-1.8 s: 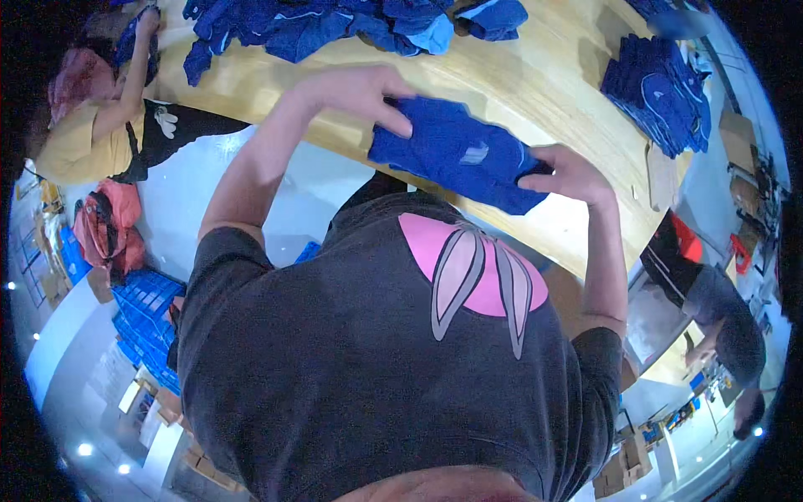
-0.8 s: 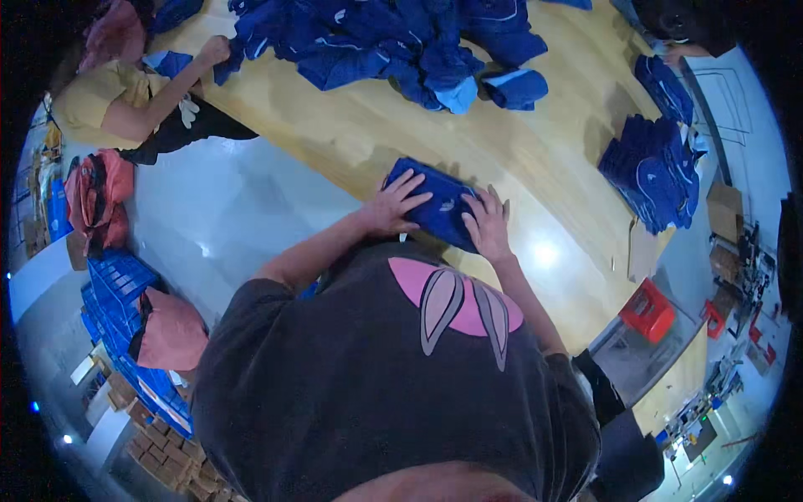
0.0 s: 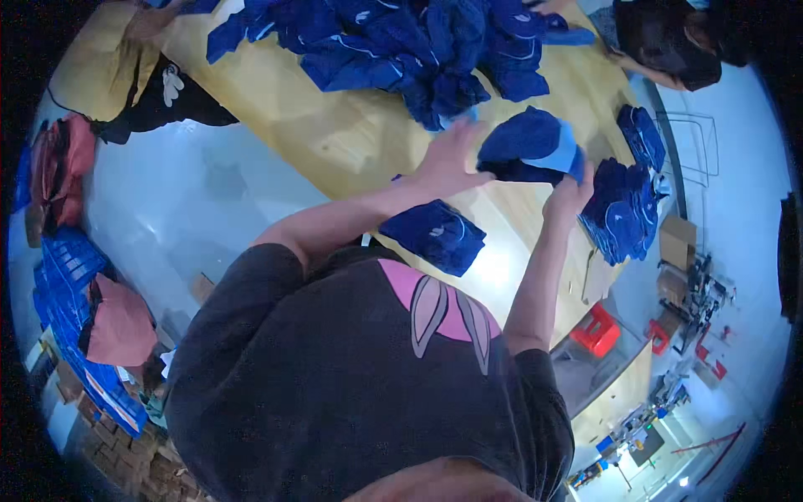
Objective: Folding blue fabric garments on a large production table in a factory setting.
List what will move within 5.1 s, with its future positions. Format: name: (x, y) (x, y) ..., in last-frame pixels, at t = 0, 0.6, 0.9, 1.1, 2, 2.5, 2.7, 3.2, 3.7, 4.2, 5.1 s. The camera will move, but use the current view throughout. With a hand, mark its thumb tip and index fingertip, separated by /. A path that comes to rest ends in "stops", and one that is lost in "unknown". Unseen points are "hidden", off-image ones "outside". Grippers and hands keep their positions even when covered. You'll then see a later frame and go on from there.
navy fabric garment with light blue end: (531, 147) (501, 207) (425, 231) (422, 233) (435, 230) (437, 228) (436, 238) (478, 246) (527, 237) (500, 228) (539, 230)
left hand: (484, 168)/(484, 128) (421, 173)/(451, 159) (369, 216)/(384, 198) (363, 229)/(377, 207) (427, 238)/(429, 214) (429, 240)/(424, 231) (420, 232)/(417, 226) (455, 221)/(465, 209) (453, 115)/(463, 106) (445, 125)/(438, 127) (460, 95)/(468, 96)
right hand: (567, 162)/(569, 145) (547, 267)/(550, 240) (459, 267)/(464, 243) (457, 269)/(467, 247) (442, 237)/(453, 230) (435, 245)/(436, 239) (435, 250)/(439, 240) (481, 260)/(486, 247) (583, 305)/(586, 296) (527, 323)/(526, 318) (534, 326)/(538, 321)

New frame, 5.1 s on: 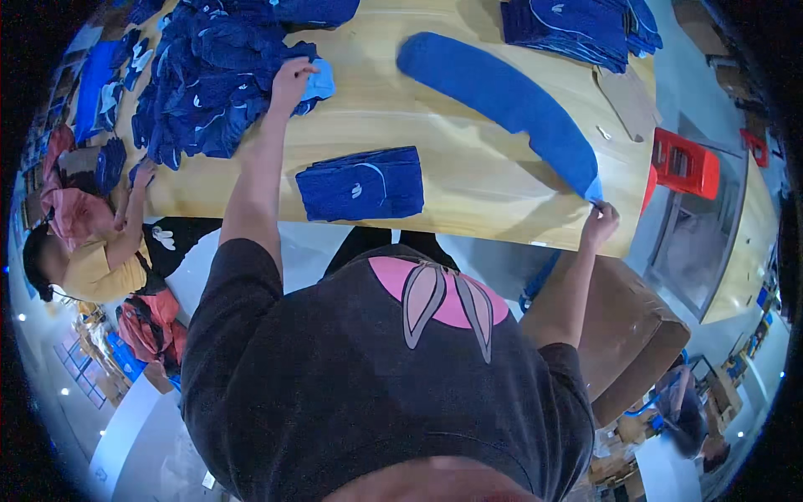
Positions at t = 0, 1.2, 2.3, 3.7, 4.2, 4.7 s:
navy fabric garment with light blue end: (514, 100) (523, 153) (479, 113) (373, 182) stops
navy fabric garment with light blue end: (309, 80) (309, 80) (309, 80) (315, 82) (443, 71) (623, 92)
left hand: (313, 65)/(321, 58) (489, 119)/(486, 112) (434, 99)/(432, 88) (275, 104)/(241, 80) (385, 106)/(390, 79) (468, 90)/(488, 112)
right hand: (599, 210)/(600, 203) (589, 213)/(588, 211) (513, 135)/(514, 131) (307, 41)/(300, 53) (408, 42)/(377, 27) (697, 114)/(664, 35)

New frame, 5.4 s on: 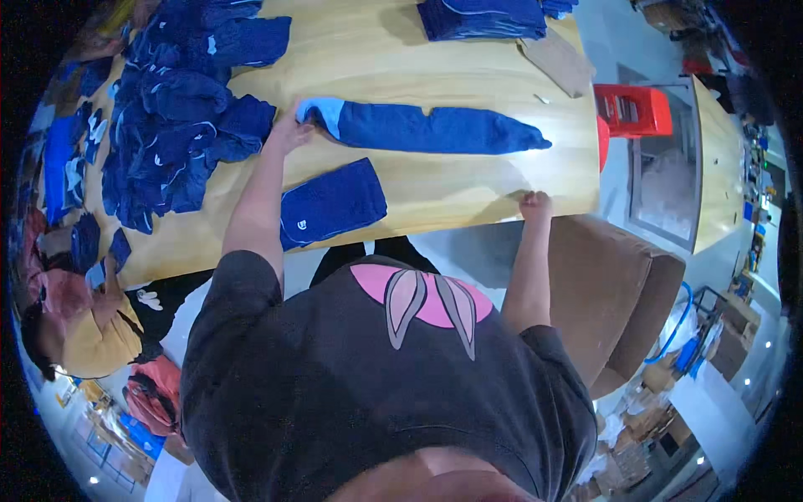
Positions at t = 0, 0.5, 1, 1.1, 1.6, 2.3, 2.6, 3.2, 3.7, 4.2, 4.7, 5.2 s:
navy fabric garment with light blue end: (424, 128) (417, 127) (431, 117) (440, 119) (422, 112) (417, 106) (430, 109) (416, 101) (323, 206) stops
navy fabric garment with logo and piping: (245, 125) (245, 125) (245, 125) (245, 125) (245, 125) (245, 125) (245, 125) (245, 125) (245, 125) (254, 122) (282, 112) (324, 132)
left hand: (311, 110)/(317, 117) (284, 94)/(287, 95) (295, 102)/(296, 102) (300, 96)/(300, 96) (298, 91)/(296, 90) (374, 80)/(369, 76) (465, 126)/(461, 116) (383, 86)/(374, 84) (274, 220)/(274, 220) (273, 133)/(270, 142) (235, 103)/(242, 103) (313, 130)/(313, 128)
right hand: (564, 156)/(548, 159) (547, 126)/(546, 132) (562, 151)/(559, 149) (569, 144)/(567, 141) (556, 136)/(554, 133) (418, 122)/(419, 110) (472, 155)/(469, 151) (457, 111)/(457, 112) (367, 194)/(369, 183) (365, 144)/(370, 140) (292, 127)/(280, 78) (334, 52)/(342, 53)

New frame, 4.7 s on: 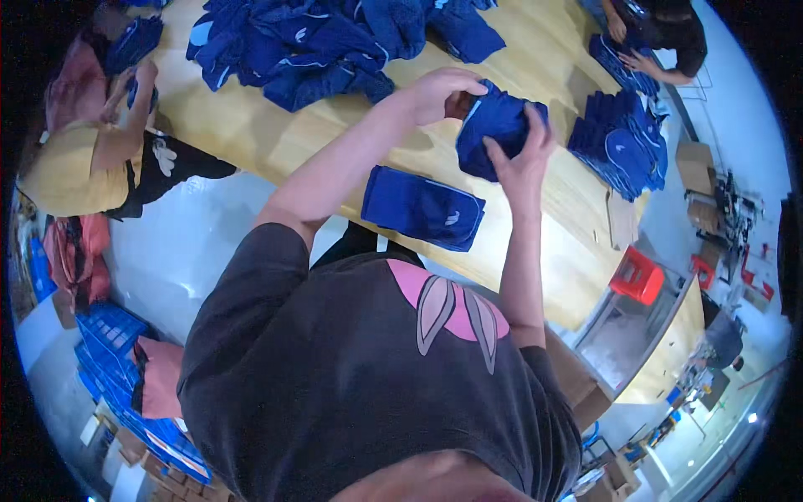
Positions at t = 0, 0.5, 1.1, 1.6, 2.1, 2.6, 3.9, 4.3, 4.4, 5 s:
navy fabric garment with logo and piping: (499, 132) (491, 165) (499, 178) (435, 216) (418, 198) (424, 211) stops
navy fabric garment with light blue end: hidden hidden hidden (370, 88) (370, 88) (370, 88) (504, 116) (555, 193) (550, 206) (507, 205)
left hand: (480, 88)/(482, 94) (492, 158)/(488, 155) (467, 170)/(474, 154) (359, 197)/(369, 179) (381, 189)/(369, 175) (345, 102)/(343, 101) (503, 92)/(514, 96) (542, 150)/(538, 162) (533, 159)/(528, 169) (514, 167)/(515, 164)
right hand: (490, 147)/(524, 112) (603, 169)/(601, 170) (534, 181)/(541, 178) (504, 202)/(507, 200) (434, 212)/(437, 184) (443, 207)/(439, 193) (561, 148)/(551, 137) (601, 198)/(585, 193) (597, 201)/(581, 197) (541, 181)/(541, 175)

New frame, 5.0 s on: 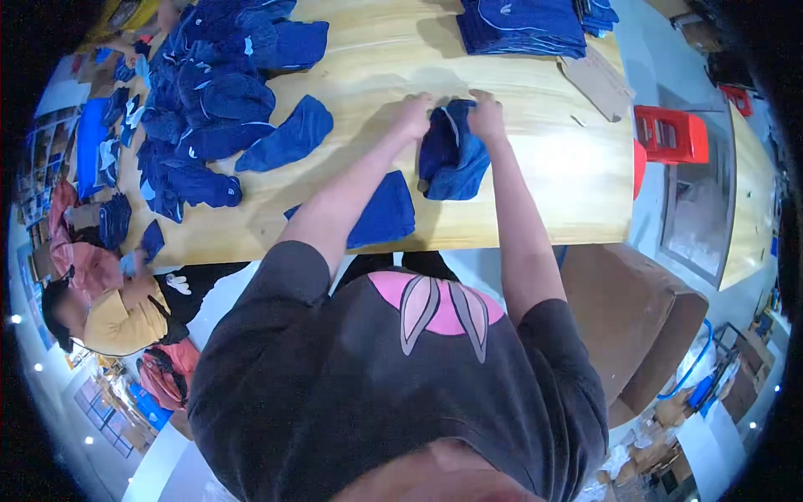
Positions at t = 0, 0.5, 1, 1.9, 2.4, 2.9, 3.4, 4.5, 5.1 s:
navy fabric garment with light blue end: (454, 151) (448, 157) (434, 100) (470, 141) (434, 121) (459, 130) (455, 132) (379, 208) (428, 160)
stack of folded navy garments: (380, 213) (380, 213) (380, 213) (380, 213) (380, 213) (380, 213) (380, 213) (381, 211) (428, 166)
left hand: (424, 113)/(426, 109) (436, 112)/(443, 109) (305, 105)/(308, 99) (364, 101)/(350, 92) (357, 105)/(350, 94) (450, 137)/(453, 118) (419, 113)/(408, 105) (321, 217)/(339, 210) (395, 204)/(384, 164)
right hand: (469, 104)/(467, 97) (479, 137)/(475, 132) (587, 181)/(589, 171) (585, 189)/(580, 189) (484, 117)/(485, 115) (495, 154)/(492, 150) (497, 150)/(498, 155) (453, 176)/(445, 186) (505, 155)/(489, 157)

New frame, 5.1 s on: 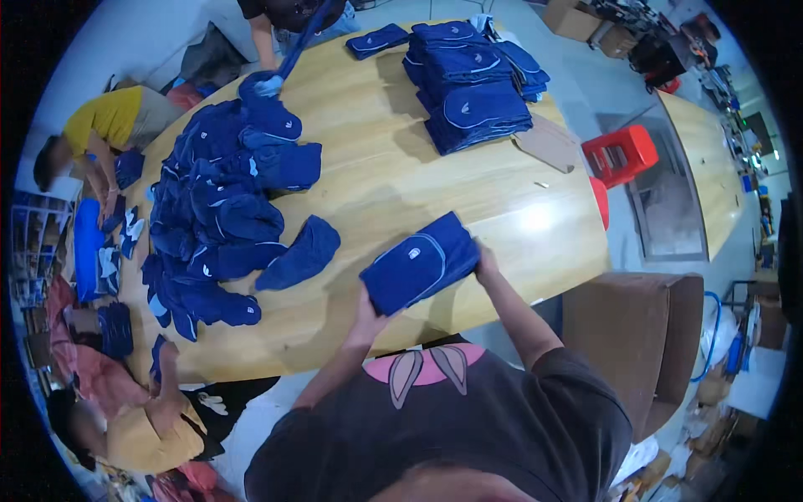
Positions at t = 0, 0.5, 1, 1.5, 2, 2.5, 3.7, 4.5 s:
navy fabric garment with light blue end: (419, 261) (492, 147) (474, 159) stops
navy fabric garment with light blue end: (302, 255) (302, 255) (277, 266) (271, 322) (292, 354) (267, 350) (257, 328) (324, 319)
stack of folded navy garments: (420, 266) (496, 156) (476, 164) stops
left hand: (400, 305)/(382, 272) (450, 157)/(464, 159) (306, 243)/(293, 237) (324, 325)/(324, 319) (315, 338)/(312, 341) (269, 324)/(273, 318) (237, 346)/(237, 339) (263, 332)/(257, 328)
right hand: (481, 239)/(469, 245) (543, 165)/(523, 160) (455, 232)/(447, 236) (340, 302)/(332, 298) (322, 327)/(316, 321) (371, 291)/(371, 283) (430, 249)/(431, 242) (428, 231)/(438, 219)

